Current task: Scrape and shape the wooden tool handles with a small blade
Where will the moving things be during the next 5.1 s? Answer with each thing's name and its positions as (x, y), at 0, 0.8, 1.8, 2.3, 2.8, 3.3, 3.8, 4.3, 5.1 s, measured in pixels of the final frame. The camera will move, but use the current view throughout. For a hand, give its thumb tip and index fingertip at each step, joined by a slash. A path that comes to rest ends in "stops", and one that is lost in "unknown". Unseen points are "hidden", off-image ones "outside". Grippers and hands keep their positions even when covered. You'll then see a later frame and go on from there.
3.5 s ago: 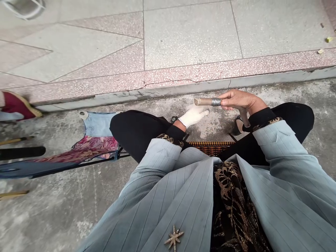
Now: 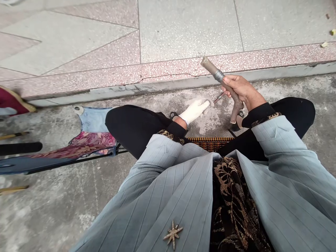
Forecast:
bent wooden stick with wire wrapping: (226, 83) (228, 97) (224, 92) (221, 90) (223, 107) (221, 95) (221, 101) (220, 90) (224, 85)
thin reddish-brown blade tool: (219, 97) hidden hidden (207, 96) (212, 94) (208, 95) (210, 93) (208, 98) (207, 94)
left hand: (211, 102)/(213, 107) (207, 104)/(208, 104) (203, 100)/(204, 101) (208, 110)/(205, 111) (206, 105)/(206, 106) (211, 111)/(208, 110) (206, 105)/(206, 106) (213, 113)/(211, 113) (208, 106)/(208, 106)
right hand: (220, 77)/(216, 82) (225, 101)/(217, 101) (219, 94)/(212, 95) (213, 94)/(216, 91) (221, 113)/(216, 114) (219, 98)/(220, 96) (217, 106)/(213, 106) (214, 91)/(215, 92) (216, 82)/(213, 85)

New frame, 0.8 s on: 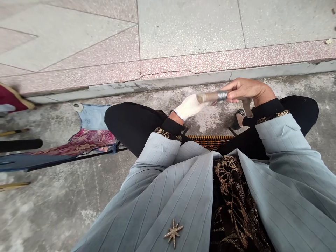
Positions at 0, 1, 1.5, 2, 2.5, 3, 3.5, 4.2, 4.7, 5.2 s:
bent wooden stick with wire wrapping: (229, 94) (225, 89) (222, 88) (224, 105) (222, 93) (222, 98) (221, 87) (226, 83) (222, 105) (222, 103)
left hand: (207, 102)/(208, 102) (204, 98)/(204, 99) (208, 108)/(206, 109) (207, 103)/(206, 104) (211, 109)/(209, 108) (207, 103)/(206, 104) (213, 111)/(212, 111) (209, 104)/(208, 104) (208, 107)/(206, 107) unknown
right hand: (226, 99)/(218, 99) (220, 92)/(213, 93) (214, 91)/(217, 89) (222, 111)/(216, 112) (219, 95)/(220, 94) (218, 104)/(213, 104) (214, 89)/(216, 89) (217, 79)/(214, 82) (221, 108)/(222, 107) (217, 107)/(220, 110)

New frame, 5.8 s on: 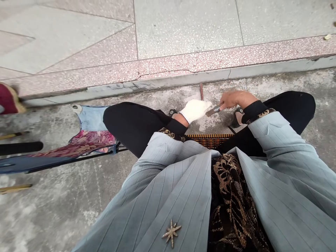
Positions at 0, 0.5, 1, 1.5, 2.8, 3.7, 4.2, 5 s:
bent wooden stick with wire wrapping: (221, 107) (221, 102) (220, 100) (220, 113) (222, 85) (220, 112) (220, 97) (219, 91)
thin reddish-brown blade tool: (202, 92) (198, 93) (195, 93) (195, 92) (190, 95) (184, 96) (182, 102) (178, 106)
right hand: (219, 110)/(224, 110) (219, 108)/(221, 108) (217, 102)/(222, 103) (217, 119)/(222, 117) (213, 84)/(217, 91) (218, 116)/(221, 117) (218, 101)/(221, 100) (216, 95)/(220, 97)

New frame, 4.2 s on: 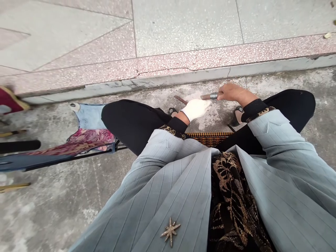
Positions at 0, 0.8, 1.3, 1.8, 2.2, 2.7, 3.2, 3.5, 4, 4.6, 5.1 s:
bent wooden stick with wire wrapping: (219, 95) (219, 89) (219, 111) (218, 88) (219, 110) (221, 86) (221, 102) (224, 76) (222, 106) (221, 86) (222, 106)
thin reddish-brown blade tool: (181, 100) (177, 104) (177, 104) (176, 110) (175, 108) hidden hidden hidden (196, 122) (200, 121) hidden
right hand: (218, 99)/(221, 99) (216, 93)/(220, 95) (217, 115)/(220, 114) (212, 92)/(217, 94) (217, 114)/(219, 114) (214, 87)/(218, 90) (216, 106)/(217, 106) (217, 71)/(219, 80) (221, 110)/(225, 110) (217, 90)/(219, 93) (221, 109)/(223, 109)

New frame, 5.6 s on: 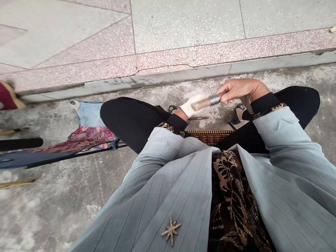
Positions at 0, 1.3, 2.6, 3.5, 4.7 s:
bent wooden stick with wire wrapping: (222, 98) (225, 74) (223, 103) (220, 89) (221, 105)
right hand: (218, 103)/(221, 103) (219, 74)/(221, 78) (223, 105)/(226, 104) (218, 93)/(221, 93) (221, 109)/(224, 108)

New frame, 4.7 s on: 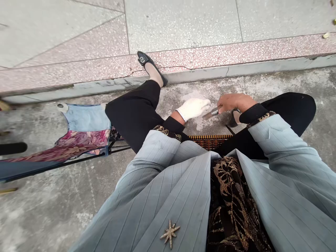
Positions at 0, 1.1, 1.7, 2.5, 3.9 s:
bent wooden stick with wire wrapping: (219, 109) (220, 92) (219, 95) (219, 87) hidden
right hand: (219, 113)/(222, 112) (215, 98)/(217, 99) (217, 100)/(221, 99) (213, 88)/(215, 92) unknown

